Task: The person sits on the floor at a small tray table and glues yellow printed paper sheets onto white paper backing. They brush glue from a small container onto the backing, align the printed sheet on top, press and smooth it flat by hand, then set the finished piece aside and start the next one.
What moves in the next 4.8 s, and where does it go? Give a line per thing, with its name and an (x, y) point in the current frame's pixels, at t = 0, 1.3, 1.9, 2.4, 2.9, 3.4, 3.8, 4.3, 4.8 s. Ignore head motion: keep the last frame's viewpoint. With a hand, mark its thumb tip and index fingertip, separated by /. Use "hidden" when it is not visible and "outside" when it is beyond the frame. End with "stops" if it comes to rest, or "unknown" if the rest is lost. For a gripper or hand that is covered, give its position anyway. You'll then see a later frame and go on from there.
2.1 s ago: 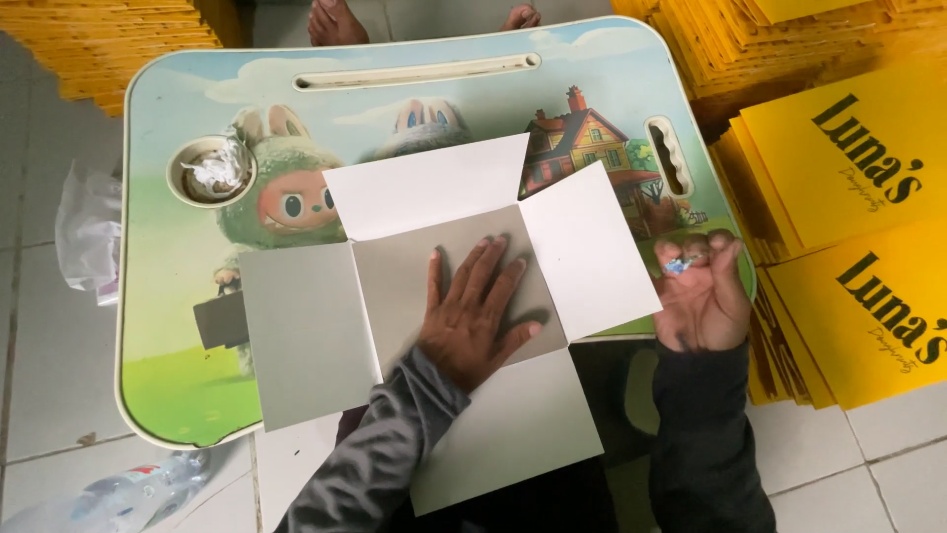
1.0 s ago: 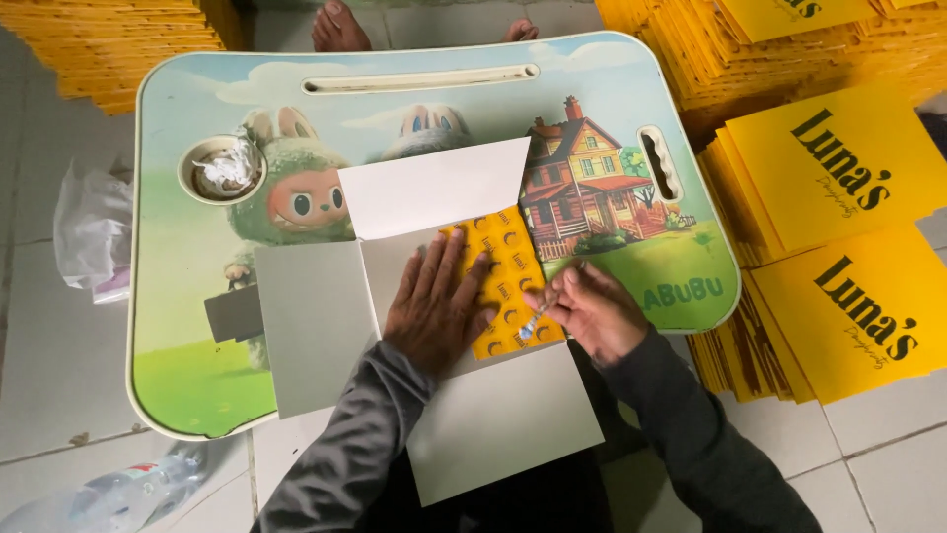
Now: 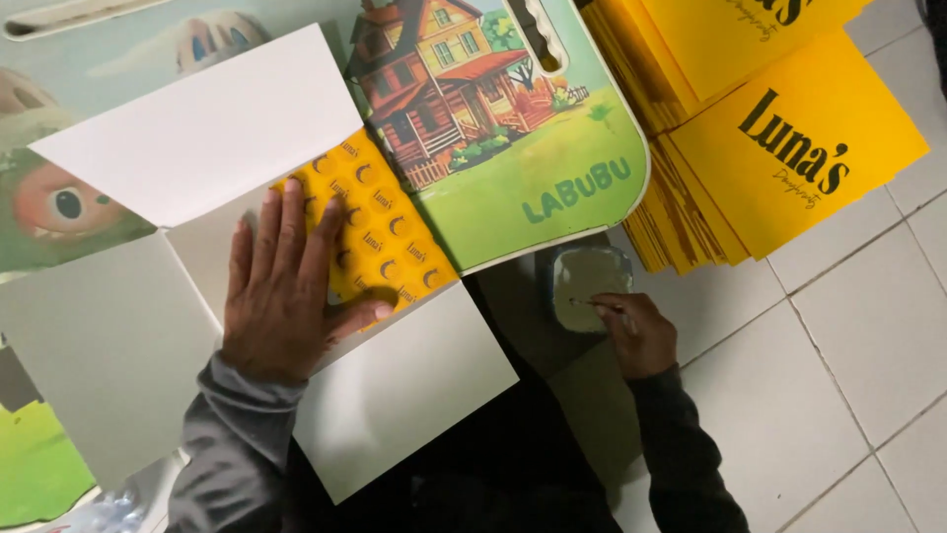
yellow and white printed cardboard blank: (314, 255) (311, 254) (303, 251) (323, 247) (330, 235) (326, 239) (347, 229) (341, 234) (293, 248)
small glue brush: (599, 305) (587, 304) (526, 243) (175, 186) (129, 203) (147, 192) (36, 231) (52, 231) (37, 279)
left hand: (391, 313)/(330, 205) (390, 309)/(327, 204) (368, 283)/(321, 217) (371, 297)/(345, 225) (378, 294)/(354, 233) (373, 291)/(354, 240) (383, 299)/(355, 230) (383, 299)/(355, 229) (349, 300)/(314, 236)
right hand: (602, 314)/(599, 302) (596, 301)/(597, 311) (596, 229)/(574, 216) (179, 154)/(183, 156) (123, 180)/(126, 172) (150, 182)/(142, 174) (29, 227)/(19, 219) (47, 230)/(41, 226) (41, 277)/(26, 272)

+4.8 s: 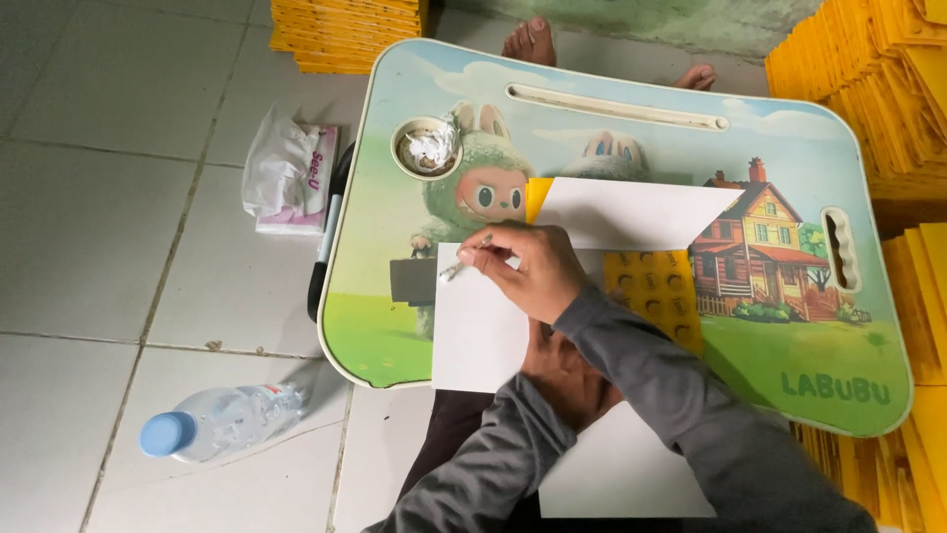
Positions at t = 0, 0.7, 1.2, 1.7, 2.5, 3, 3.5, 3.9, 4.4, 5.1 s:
small glue brush: (469, 258) (469, 274) (470, 311) (459, 365) (481, 369) (481, 366) (528, 365) (519, 353) (614, 270) (656, 265)
left hand: (644, 378)/(625, 319) (570, 323)/(584, 290) (611, 327)/(618, 307) (625, 362)/(633, 315) (693, 314)/(690, 272) (649, 330)/(646, 299) (621, 343)/(621, 315) (622, 361)/(617, 326) (642, 418)/(650, 379) (583, 318)/(601, 267)
right hand: (473, 258)/(467, 251) (473, 272)/(464, 272) (470, 310)/(462, 317) (460, 356)/(456, 367) (485, 367)/(478, 374) (499, 364)/(480, 373) (541, 354)/(529, 369) (530, 352)/(519, 366) (644, 268)/(635, 260) (684, 232)/(661, 252)

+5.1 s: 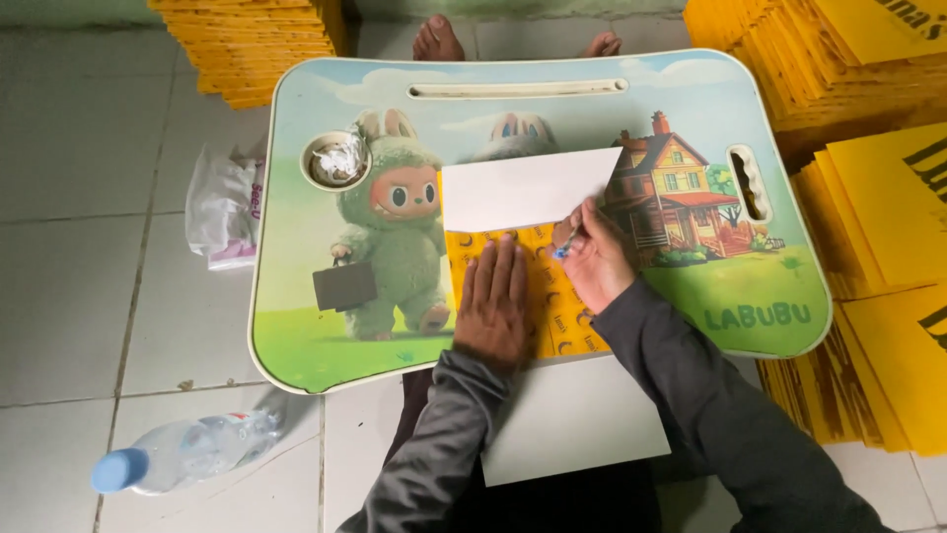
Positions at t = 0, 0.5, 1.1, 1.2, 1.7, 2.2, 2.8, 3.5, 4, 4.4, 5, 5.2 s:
yellow and white printed cardboard blank: (533, 290) (529, 297) (528, 307) (529, 308) (531, 304) (525, 315) (521, 327) stops
small glue brush: (571, 237) (788, 343) (728, 424) (726, 425) (716, 425) (768, 432) (628, 223) (599, 199) (589, 157) (603, 209) (542, 164) (588, 160)
left hand: (518, 299)/(523, 247) (534, 294)/(521, 250) (542, 309)/(519, 266) (542, 310)/(520, 266) (545, 307)/(522, 264) (545, 293)/(528, 247) (541, 305)/(524, 257) (541, 303)/(532, 250) stops
right hand: (591, 200)/(574, 223) (842, 362)/(834, 339) (718, 427)/(722, 418) (718, 425)/(721, 417) (733, 423)/(725, 428) (804, 430)/(791, 435) (629, 214)/(634, 212) (594, 188)/(601, 185) (586, 149)/(588, 150) (600, 199)/(601, 198) (547, 154)/(544, 157) (600, 147)/(591, 151)

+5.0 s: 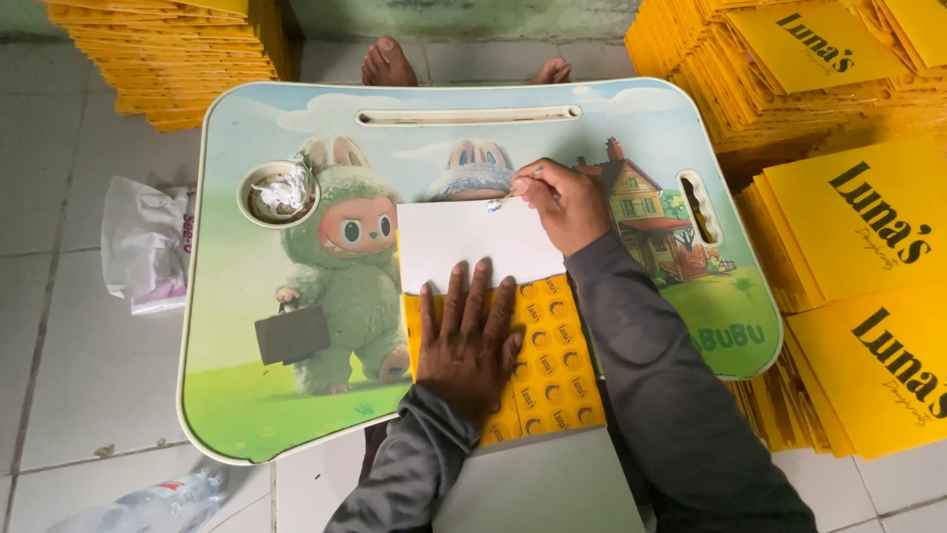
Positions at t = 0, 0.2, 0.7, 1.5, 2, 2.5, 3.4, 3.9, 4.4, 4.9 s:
small glue brush: (515, 191) (562, 187) (766, 369) (699, 424) (691, 439) (751, 351) (485, 192) (540, 186) (503, 191) (443, 190)
right hand: (520, 181)/(516, 184) (574, 174)/(565, 178) (798, 390)/(797, 377) (698, 424)/(697, 415) (701, 437)/(692, 442) (783, 356)/(772, 357) (498, 174)/(496, 178) (556, 169)/(553, 171) (514, 175)/(513, 176) (452, 183)/(447, 177)

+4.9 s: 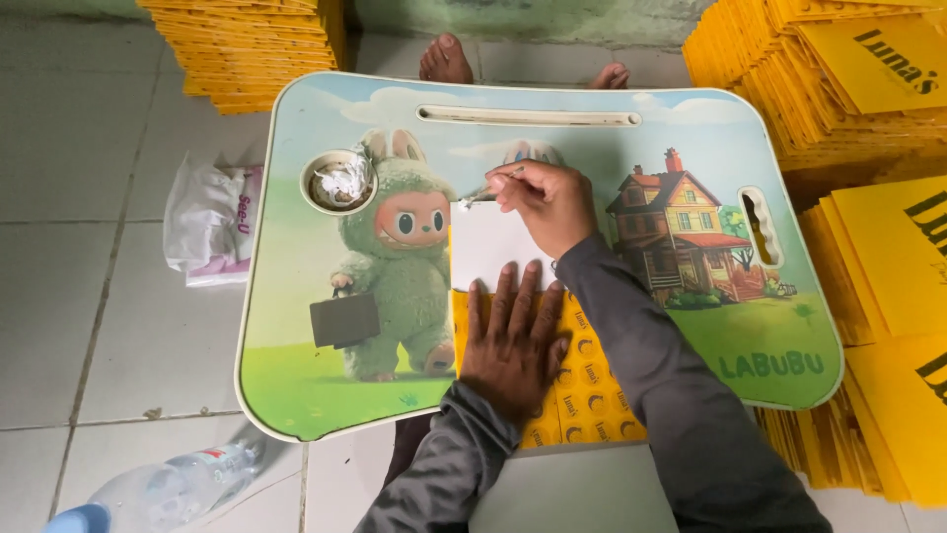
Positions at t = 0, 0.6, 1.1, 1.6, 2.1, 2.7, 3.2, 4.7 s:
yellow and white printed cardboard blank: (543, 369) (544, 369) (545, 366) (541, 364) (545, 362) (542, 366) (538, 362) (554, 332)
small glue brush: (490, 190) (485, 192) (483, 205) (474, 238) (477, 256) (613, 343) (611, 353) (620, 265)
left hand: (564, 341)/(556, 284) (564, 341)/(557, 285) (564, 341)/(555, 289) (562, 338)/(555, 303) (557, 336)/(553, 315) (557, 337)/(551, 315) (585, 176)/(557, 199) (568, 355)/(555, 304)
right hand: (499, 184)/(494, 177) (497, 187)/(489, 180) (493, 206)/(483, 197) (488, 240)/(474, 236) (489, 253)/(473, 246) (649, 316)/(631, 319) (639, 320)/(620, 331) (659, 241)/(646, 250)

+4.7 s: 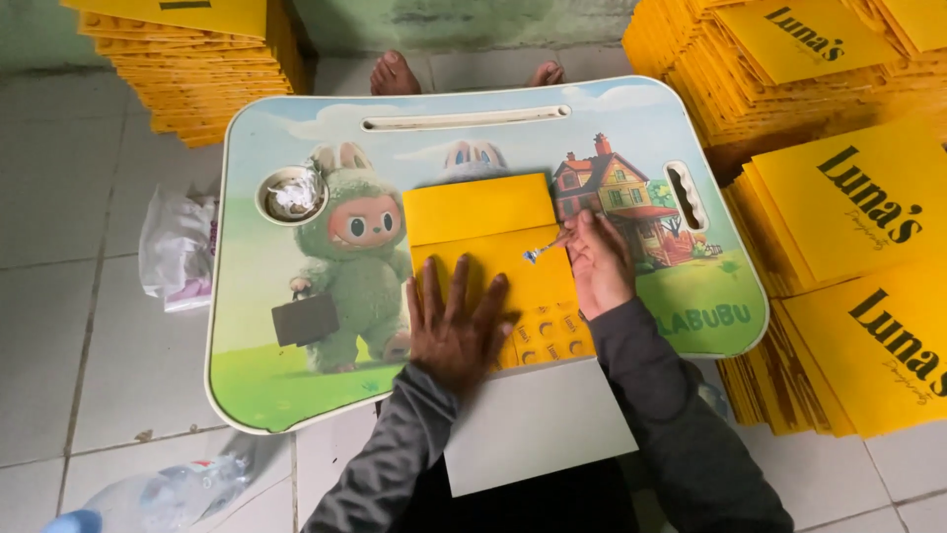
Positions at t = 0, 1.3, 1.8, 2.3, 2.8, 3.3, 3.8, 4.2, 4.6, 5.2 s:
yellow and white printed cardboard blank: (500, 308) (503, 290) (503, 290) (501, 289) stops
small glue brush: (555, 243) (687, 417) (692, 414) (682, 421) (642, 384) (628, 398) (612, 352) (617, 362) (615, 412) (609, 394)
left hand: (513, 327)/(499, 283) (549, 314)/(564, 285) (550, 315)/(564, 285) (547, 315)/(555, 289) (560, 352)/(555, 284) (559, 353)/(554, 284) (559, 354)/(553, 287) (559, 356)/(553, 288) (558, 356)/(553, 288) (546, 358)/(548, 302)
right hand: (586, 218)/(576, 227) (674, 417)/(676, 410) (704, 415)/(698, 418) (701, 423)/(695, 430) (667, 380)/(667, 376) (639, 397)/(638, 393) (617, 353)/(620, 350) (622, 365)/(623, 358) (627, 420)/(624, 412) (620, 405)/(619, 399)

